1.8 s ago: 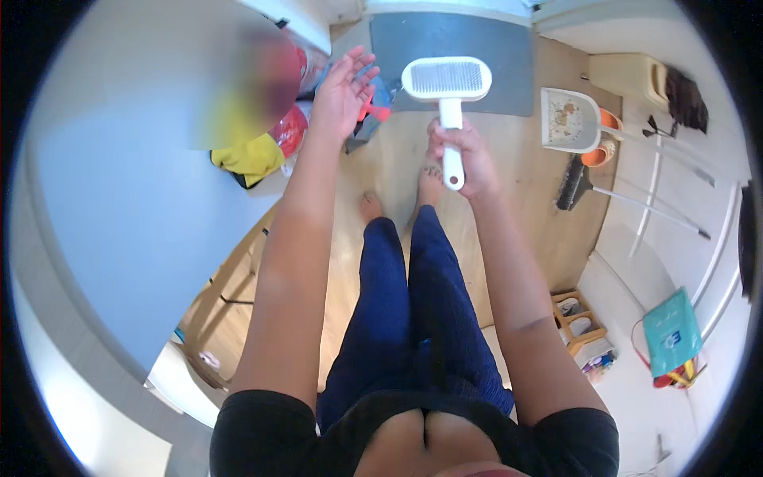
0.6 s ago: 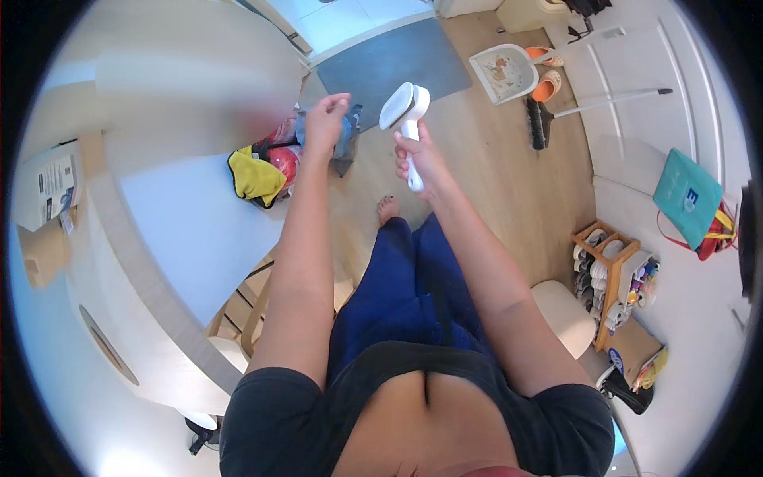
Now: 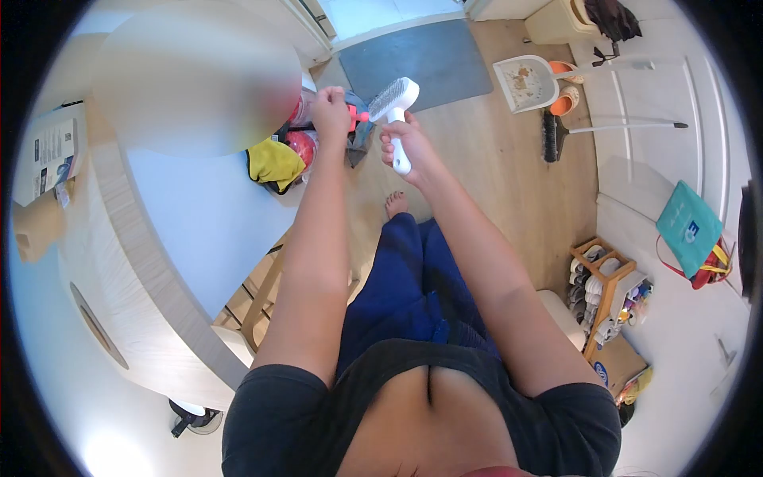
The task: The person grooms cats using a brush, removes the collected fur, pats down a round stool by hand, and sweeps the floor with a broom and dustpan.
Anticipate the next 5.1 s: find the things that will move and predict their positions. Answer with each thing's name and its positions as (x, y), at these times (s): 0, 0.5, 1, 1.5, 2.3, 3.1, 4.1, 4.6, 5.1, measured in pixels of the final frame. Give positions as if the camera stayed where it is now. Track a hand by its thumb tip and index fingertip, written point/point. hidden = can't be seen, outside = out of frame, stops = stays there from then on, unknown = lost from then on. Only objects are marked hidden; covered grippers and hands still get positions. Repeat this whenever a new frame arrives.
white pet brush with yellow button: (395, 111) (376, 114) (386, 122) (515, 165) (592, 357) (635, 317) stops
round cream stool: (560, 320) (560, 320) (560, 320) (560, 320) (560, 320) (560, 320) (560, 320) (551, 342) (539, 340)
left hand: (341, 87)/(340, 91) (312, 91)/(312, 96) (307, 78)/(322, 81) (465, 113)/(459, 123) (604, 335)/(600, 330) (615, 317)/(613, 315) (595, 343)/(590, 338) (581, 333)/(575, 323) (567, 344)/(560, 338)
right hand: (385, 128)/(400, 111) (364, 138)/(372, 120) (376, 144)/(393, 122) (512, 208)/(534, 183) (582, 369)/(591, 369) (630, 328)/(636, 325) (577, 354)/(579, 356) (582, 353)/(582, 351) (532, 385)/(532, 390)

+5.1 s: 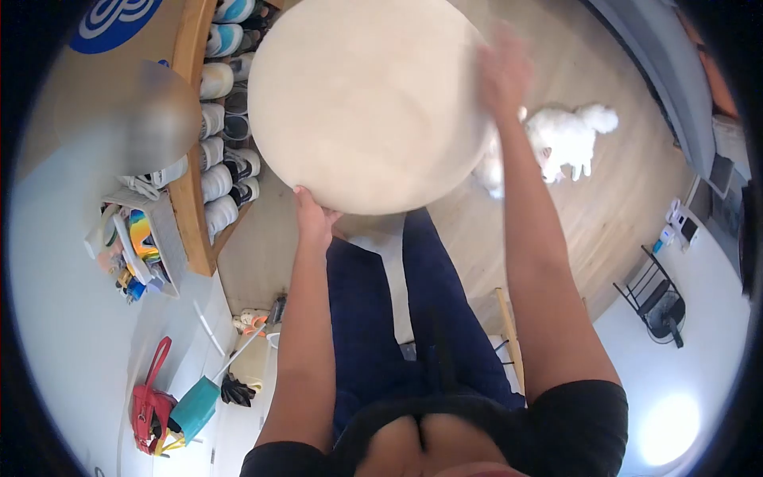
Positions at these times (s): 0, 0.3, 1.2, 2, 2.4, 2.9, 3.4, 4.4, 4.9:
round cream stool: (371, 103) (376, 96) (397, 82) (397, 82) (397, 82) (374, 95) (356, 132) (358, 124) (361, 121)
left hand: (297, 185)/(315, 179) (309, 178)/(324, 171) (282, 201)/(282, 195) (271, 149)/(272, 143) (253, 195)/(258, 199) (272, 130)/(244, 120) (339, 129)/(310, 108) (338, 128)/(306, 110) (342, 128)/(307, 114)
right hand: (479, 53)/(491, 30) (339, 199)/(320, 179) (289, 175)/(289, 164) (289, 121)/(294, 114) (292, 45)/(303, 19) (418, 51)/(467, 25) (386, 34)/(377, 25) (395, 19)/(369, 15) (436, 49)/(412, 42)

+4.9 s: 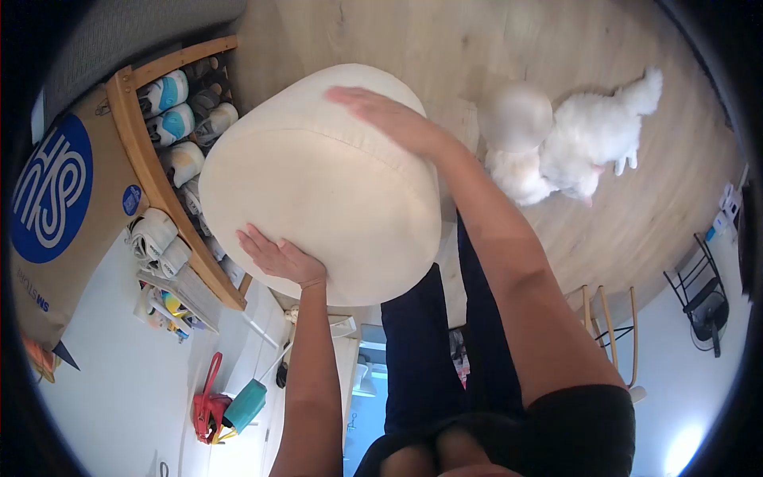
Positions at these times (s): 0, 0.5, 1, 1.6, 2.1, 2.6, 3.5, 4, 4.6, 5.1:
round cream stool: (322, 187) (322, 200) (323, 188) (314, 202) (315, 207) (311, 208) (311, 213) (333, 238) (340, 265) (337, 282)
left hand: (278, 240)/(248, 226) (273, 227)/(245, 216) (309, 203)/(279, 180) (309, 205)/(278, 181) (310, 206)/(281, 182) (313, 207)/(274, 187) (319, 213)/(274, 195) (405, 279)/(392, 254) (380, 323)/(363, 304) (340, 293)/(315, 280)
right hand: (354, 110)/(332, 98) (341, 215)/(323, 178) (350, 121)/(338, 112) (392, 110)/(394, 101) (378, 113)/(384, 93) (323, 161)/(295, 154) (348, 147)/(332, 134) (345, 283)/(318, 262) (353, 310)/(332, 290) (351, 285)/(338, 268)

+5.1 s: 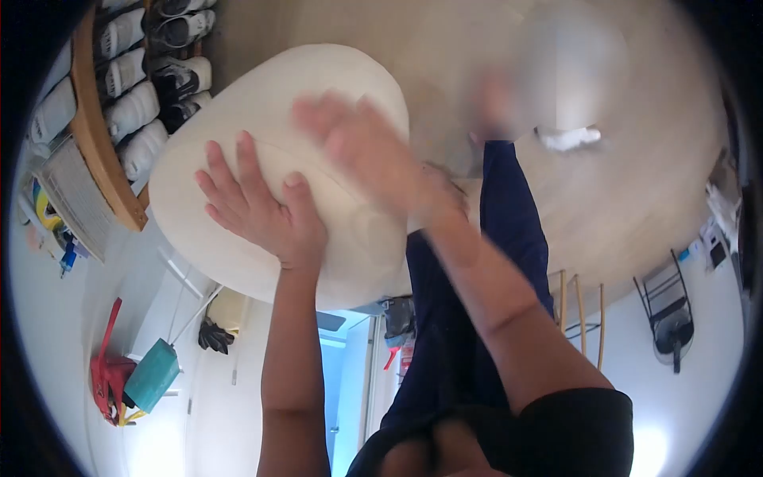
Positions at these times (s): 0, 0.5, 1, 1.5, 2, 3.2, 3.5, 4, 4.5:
round cream stool: (284, 176) (312, 172) (310, 168) (303, 175) (292, 203) (267, 225) (255, 236) (241, 286) (247, 330)
left hand: (291, 168)/(243, 132) (293, 174)/(252, 131) (290, 182)/(251, 138) (281, 183)/(240, 144) (332, 232)/(290, 196) (360, 280)/(347, 249) (356, 277)/(344, 244) (353, 281)/(342, 249) (419, 312)/(425, 302)
right hand: (322, 152)/(299, 120) (396, 174)/(381, 132) (406, 161)/(409, 135) (385, 142)/(384, 115) (372, 108)/(364, 97) (224, 181)/(198, 163) (318, 102)/(317, 88) (321, 129)/(330, 123) (249, 309)/(219, 309)

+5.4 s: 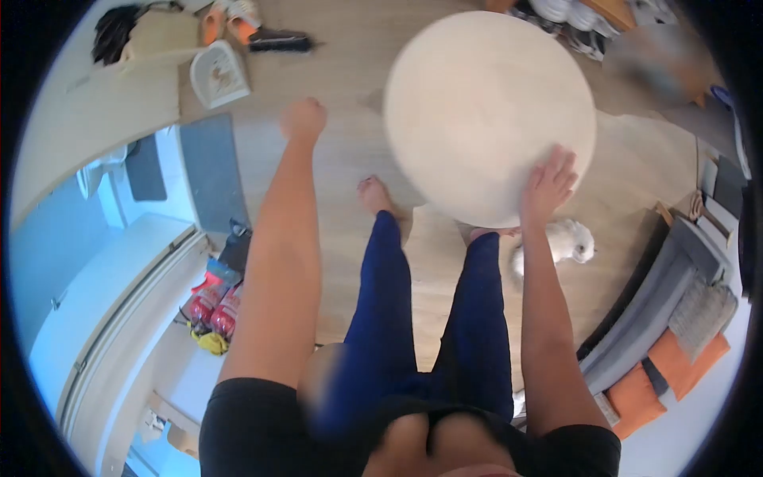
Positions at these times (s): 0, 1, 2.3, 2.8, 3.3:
round cream stool: (489, 119) (489, 87) stops
broom with black head and white handle: (272, 41) (272, 41) (343, 44) (303, 215) (278, 222)
white long-handled dustpan: (218, 75) (218, 75) (188, 65) (138, 85) (142, 88)
left hand: (320, 104)/(315, 102) outside (103, 45)/(102, 56) unknown
right hand: (535, 161)/(555, 147) (239, 41)/(234, 37) (181, 21)/(189, 11) (150, 296)/(154, 282) (145, 266)/(150, 266)

